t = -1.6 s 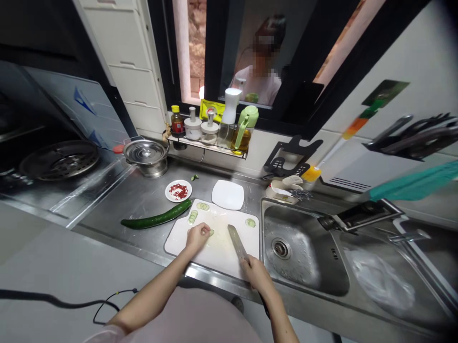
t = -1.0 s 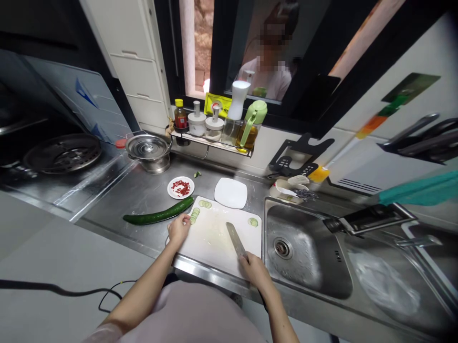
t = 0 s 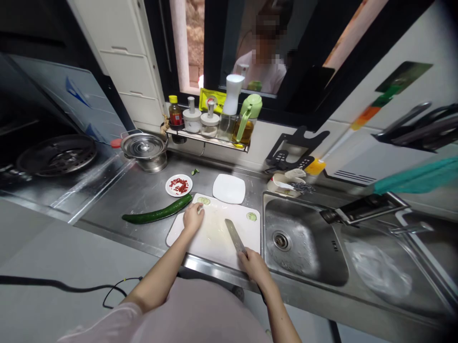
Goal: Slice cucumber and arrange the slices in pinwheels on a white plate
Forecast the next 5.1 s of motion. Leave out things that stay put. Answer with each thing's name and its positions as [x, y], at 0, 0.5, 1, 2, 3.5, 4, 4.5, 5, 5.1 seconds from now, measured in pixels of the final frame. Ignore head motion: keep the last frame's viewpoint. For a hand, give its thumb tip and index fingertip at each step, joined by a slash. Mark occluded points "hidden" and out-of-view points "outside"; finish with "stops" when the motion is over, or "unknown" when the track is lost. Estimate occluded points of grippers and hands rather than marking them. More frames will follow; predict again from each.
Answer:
black-handled kitchen knife: [236, 240] [242, 247] [236, 244] [230, 249] [228, 245] [227, 244] [229, 249] [232, 254] [232, 254]
round cucumber slice: hidden [207, 200] [217, 219] [217, 226] stops
left hand: [200, 210]/[202, 205] [206, 201]/[208, 199] [215, 219]/[215, 217] [212, 223]/[214, 220] [212, 222]/[214, 221] [213, 223]/[215, 221] stops
right hand: [241, 252]/[240, 257] [246, 258]/[243, 263] [242, 257]/[241, 261] [237, 261]/[236, 264] [235, 256]/[232, 257] [234, 255]/[232, 256] [237, 262]/[235, 263] [237, 266]/[237, 267] [239, 266]/[238, 269]

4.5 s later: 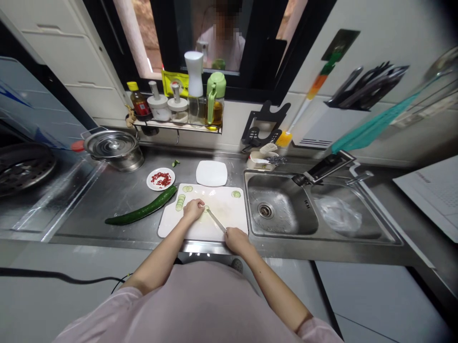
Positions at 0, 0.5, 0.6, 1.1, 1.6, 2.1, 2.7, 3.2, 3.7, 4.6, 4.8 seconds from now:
round cucumber slice: [207, 208] [207, 209] [207, 209] [202, 210] [178, 210] [178, 209] hidden hidden [177, 211] stops
round cucumber slice: hidden hidden hidden hidden hidden hidden [190, 187] [191, 189] [197, 196] [207, 210] [208, 210]
left hand: [202, 208]/[203, 205] [202, 209]/[204, 207] [203, 209]/[205, 207] [198, 210]/[200, 208] [174, 212]/[176, 208] [175, 211]/[177, 209] [189, 190]/[189, 185] [190, 189]/[190, 188] unknown

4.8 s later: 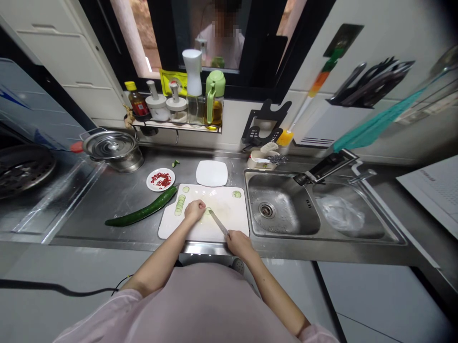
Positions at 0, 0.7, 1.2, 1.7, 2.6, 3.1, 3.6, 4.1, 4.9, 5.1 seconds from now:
black-handled kitchen knife: [222, 227] [220, 225] [219, 224] [218, 223] [223, 230] [227, 232] [232, 226] [226, 225] [228, 223] [229, 222]
round cucumber slice: [208, 211] [208, 211] [208, 211] [208, 212] [209, 211] [210, 211] [205, 212] [177, 215] hidden hidden
left hand: [204, 209]/[205, 207] [204, 209]/[206, 207] [204, 209]/[206, 208] [204, 208]/[206, 207] [203, 209]/[205, 208] [207, 212]/[206, 208] [204, 212]/[201, 211] [175, 215]/[175, 213] [186, 196]/[185, 190] [184, 190]/[188, 185]
right hand: [228, 236]/[228, 238] [228, 235]/[227, 237] [226, 234]/[225, 235] [226, 235]/[225, 235] [230, 241]/[229, 241] [233, 241]/[233, 243] [237, 235]/[238, 239] [230, 233]/[231, 235] [232, 232]/[233, 236] [234, 231]/[235, 235]

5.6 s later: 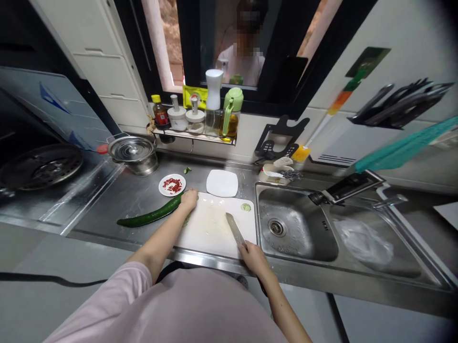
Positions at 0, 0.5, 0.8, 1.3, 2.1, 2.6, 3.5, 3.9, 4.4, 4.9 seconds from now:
black-handled kitchen knife: [237, 234] [233, 235] [234, 238] [228, 238] [224, 239] [224, 240] [225, 242] [227, 245] [223, 238] [225, 241]
round cucumber slice: [201, 205] [208, 216] [212, 221] [211, 220] [213, 224] stops
left hand: [194, 196]/[196, 194] [210, 212]/[209, 212] [213, 217]/[214, 217] [207, 216]/[210, 215] [210, 220]/[211, 220] stops
right hand: [241, 245]/[241, 249] [237, 248]/[238, 252] [238, 251]/[239, 255] [233, 250]/[233, 253] [232, 252]/[231, 254] [232, 252]/[230, 254] [233, 256]/[231, 254] [235, 260]/[234, 259] [232, 254]/[230, 253] [233, 257]/[232, 255]

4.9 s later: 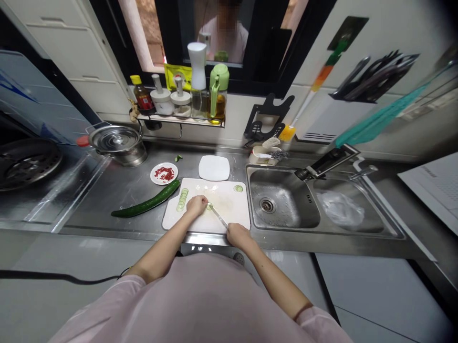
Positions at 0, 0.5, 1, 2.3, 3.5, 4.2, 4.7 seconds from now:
black-handled kitchen knife: [222, 220] [224, 223] [229, 213] [244, 203] [244, 194] stops
square white plate: [214, 168] [214, 168] [214, 168] [214, 168] [216, 165] [215, 165] [214, 195]
round cucumber slice: [210, 206] [211, 207] [185, 210] hidden hidden hidden hidden
left hand: [206, 203]/[207, 203] [207, 204]/[208, 204] [182, 209]/[181, 209] [196, 193]/[197, 191] [200, 171]/[199, 170] [197, 174]/[198, 172] [192, 204]/[193, 201]
right hand: [230, 232]/[228, 231] [233, 234]/[232, 236] [234, 222]/[237, 223] [244, 208]/[250, 208] [232, 171]/[233, 170] [232, 171]/[232, 170] [233, 201]/[232, 201]

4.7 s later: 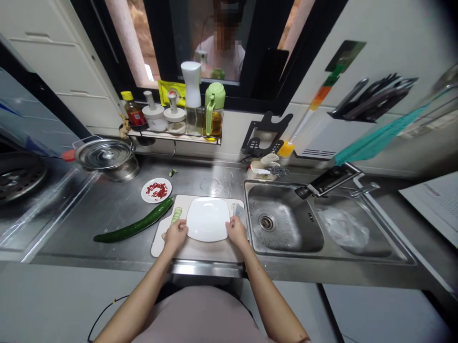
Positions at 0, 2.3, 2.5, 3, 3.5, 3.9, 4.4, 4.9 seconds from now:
square white plate: [208, 219] [204, 235] stops
round cucumber slice: hidden [181, 230] [192, 227] [200, 217] [203, 212] [203, 207] [204, 210] [206, 213]
left hand: [185, 227]/[186, 223] [181, 227]/[176, 222] [190, 224]/[185, 217] [199, 216]/[194, 210] [202, 209]/[197, 204] [202, 212]/[195, 201] [203, 212]/[195, 201] [207, 213]/[201, 204]
right hand: [229, 223]/[228, 222] [224, 228]/[222, 228] [213, 223]/[211, 222] [204, 213]/[203, 216] [207, 213]/[202, 210] [207, 214]/[203, 213] [207, 214]/[205, 218] [209, 215]/[207, 218]

